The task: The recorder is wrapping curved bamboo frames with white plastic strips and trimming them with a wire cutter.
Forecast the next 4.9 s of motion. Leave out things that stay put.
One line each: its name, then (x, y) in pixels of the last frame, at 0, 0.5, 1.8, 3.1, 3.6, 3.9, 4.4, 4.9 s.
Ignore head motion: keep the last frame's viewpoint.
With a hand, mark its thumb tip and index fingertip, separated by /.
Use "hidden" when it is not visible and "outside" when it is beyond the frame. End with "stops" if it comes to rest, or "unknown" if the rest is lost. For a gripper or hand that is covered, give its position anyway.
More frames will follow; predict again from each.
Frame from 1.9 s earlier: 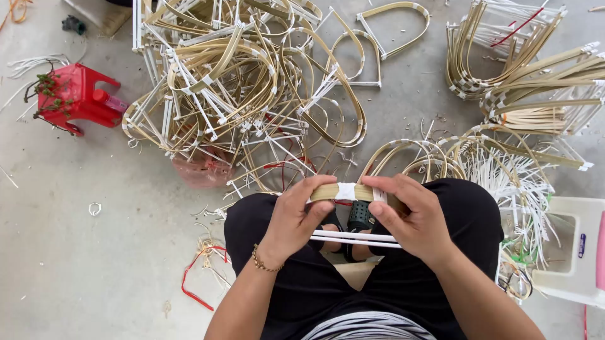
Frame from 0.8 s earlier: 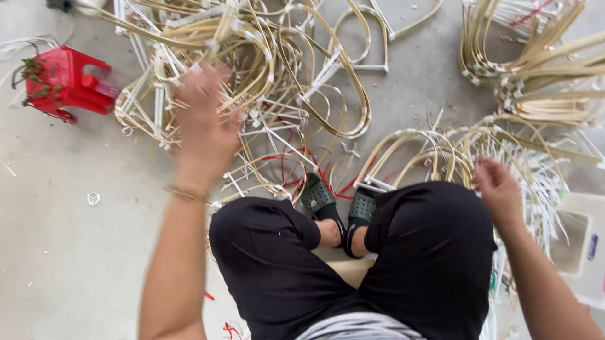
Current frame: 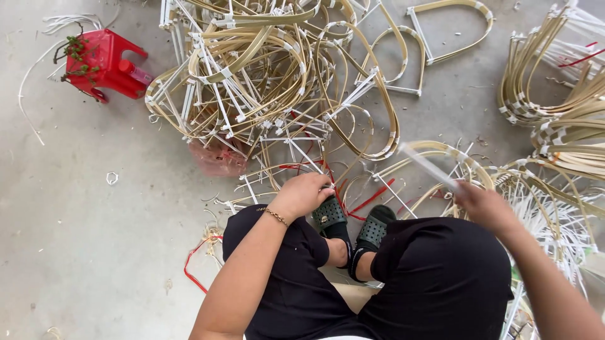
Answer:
curved bamboo frame with white crossbars: (449, 172) (368, 258) (395, 289) (329, 269) outside outside outside outside
red-handled cutter: hidden hidden hidden (450, 299) (469, 331) outside outside outside
left hand: (331, 192)/(327, 185) (323, 169)/(327, 151) (314, 250)/(312, 233) (361, 237)/(367, 220) (402, 298)/(422, 278) (389, 310)/(412, 288) (387, 300)/(402, 299) (395, 308)/(403, 312)
right hand: (456, 198)/(459, 183) outside/(529, 195) (467, 255)/(452, 248) (442, 318)/(466, 299) outside outside outside/(436, 309) outside/(440, 309)

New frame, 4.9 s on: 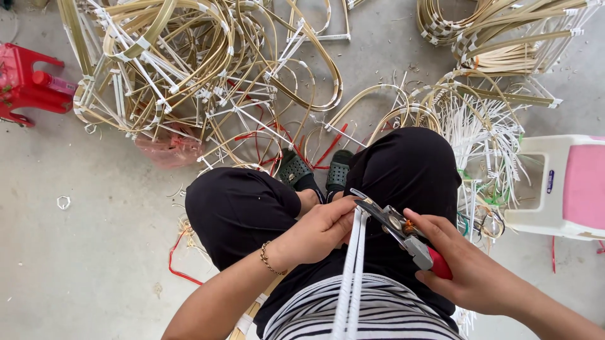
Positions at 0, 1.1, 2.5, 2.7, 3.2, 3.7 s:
curved bamboo frame with white crossbars: (331, 279) (314, 274) (336, 280) stops
red-handled cutter: (405, 233) (371, 165) (419, 206) (390, 237) (399, 232) (400, 235)
left hand: (359, 214)/(368, 217) (252, 243)/(273, 226) (340, 208)/(343, 216) (343, 211)/(340, 223) (348, 210)/(343, 230) (353, 211)/(349, 226)
right hand: (415, 276)/(400, 206) (355, 214)/(347, 182) (397, 262)/(395, 243) (396, 274)/(382, 250) (421, 268)/(404, 201) (423, 270)/(402, 200)

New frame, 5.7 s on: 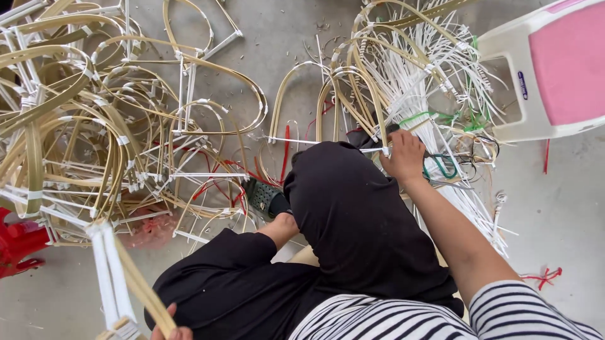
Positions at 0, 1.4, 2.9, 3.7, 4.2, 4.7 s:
curved bamboo frame with white crossbars: (128, 288) (225, 203) (178, 179) (225, 201) (249, 192) (229, 194)
dark gray cloth with green trim: (371, 137) (318, 174) (261, 196) (251, 205) (265, 204) (260, 212)
left hand: (174, 332)/(171, 307) (244, 236)/(248, 215) (170, 273)/(154, 262) (240, 237)/(239, 207) (245, 235)/(247, 211) (250, 235)/(247, 209)
right hand: (384, 152)/(394, 136) (304, 120)/(301, 111) (243, 187)/(247, 188) (229, 191)/(235, 154) (238, 190)/(239, 180) (232, 216)/(232, 182)

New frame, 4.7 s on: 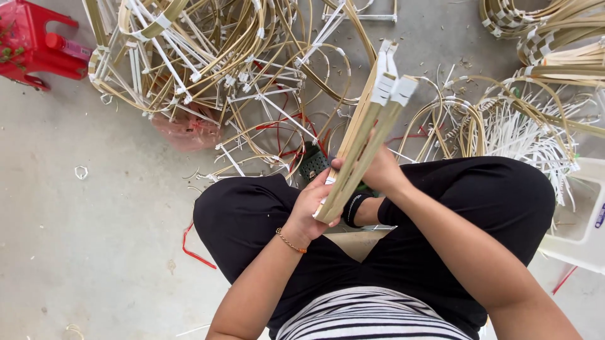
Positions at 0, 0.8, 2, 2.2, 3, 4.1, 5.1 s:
curved bamboo frame with white crossbars: (364, 142) (354, 141) (374, 150) (385, 151) outside stops
curved bamboo frame with white crossbars: hidden hidden hidden hidden (527, 162) (469, 135) (369, 197)
dark gray cloth with green trim: (357, 175) (360, 186) (364, 166) (416, 137) hidden (517, 220) hidden
left hand: (336, 189)/(339, 165) (334, 189)/(343, 167) (340, 185)/(349, 170) (358, 202)/(368, 184) (174, 58)/(183, 55) (290, 159)/(286, 145) (334, 199)/(340, 168)
right hand: (333, 162)/(353, 133) (351, 170)/(347, 143) (353, 151)/(369, 117) (418, 85)/(431, 69) (376, 144)/(375, 121) (488, 169)/(492, 168) (432, 218)/(428, 170)

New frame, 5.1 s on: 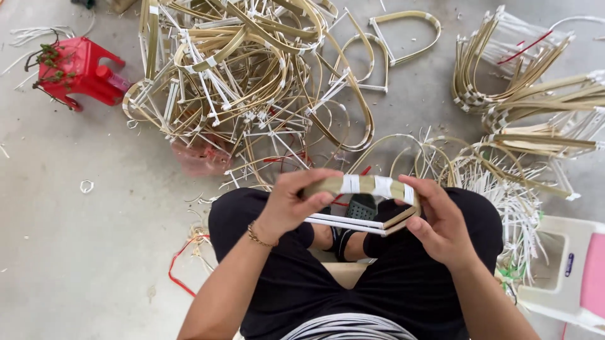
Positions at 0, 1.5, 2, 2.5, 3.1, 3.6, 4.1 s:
curved bamboo frame with white crossbars: (359, 200) (352, 158) (351, 202) (341, 205) (347, 211) (360, 215) (362, 223)
left hand: (332, 197)/(338, 175) (309, 181)/(302, 161) (332, 206)/(333, 181) (320, 207)/(318, 199) (321, 219)/(311, 222) (309, 193)/(281, 160) (297, 184)/(296, 175)
right hand: (409, 218)/(405, 182) (365, 200)/(385, 171) (386, 201)/(375, 178) (358, 206)/(358, 184) (445, 192)/(422, 198) (440, 190)/(415, 186) (440, 230)/(408, 238)

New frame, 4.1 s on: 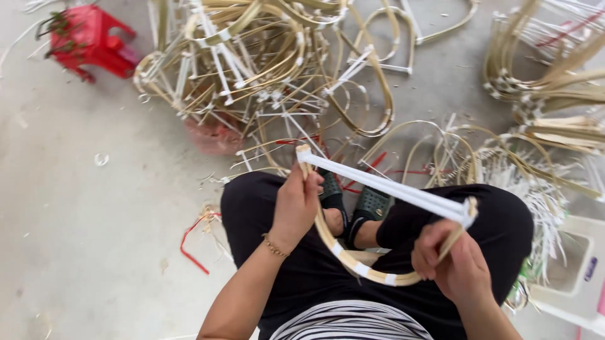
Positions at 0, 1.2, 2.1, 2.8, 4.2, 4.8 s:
curved bamboo frame with white crossbars: (383, 222) (357, 242) (363, 255) (399, 230) (371, 264) (384, 293)
red-handled cutter: hidden hidden hidden (485, 316) (550, 299) (476, 268)
left hand: (314, 175)/(313, 165) (416, 269)/(439, 266) (412, 291)/(410, 272) (397, 217)/(418, 196) (417, 219)/(430, 210) (414, 237)/(429, 230)
right hand: (469, 236)/(432, 241) (430, 239)/(432, 265) (431, 299)/(445, 324) (520, 236)/(510, 233) (499, 313)/(508, 303) (459, 316)/(451, 243)

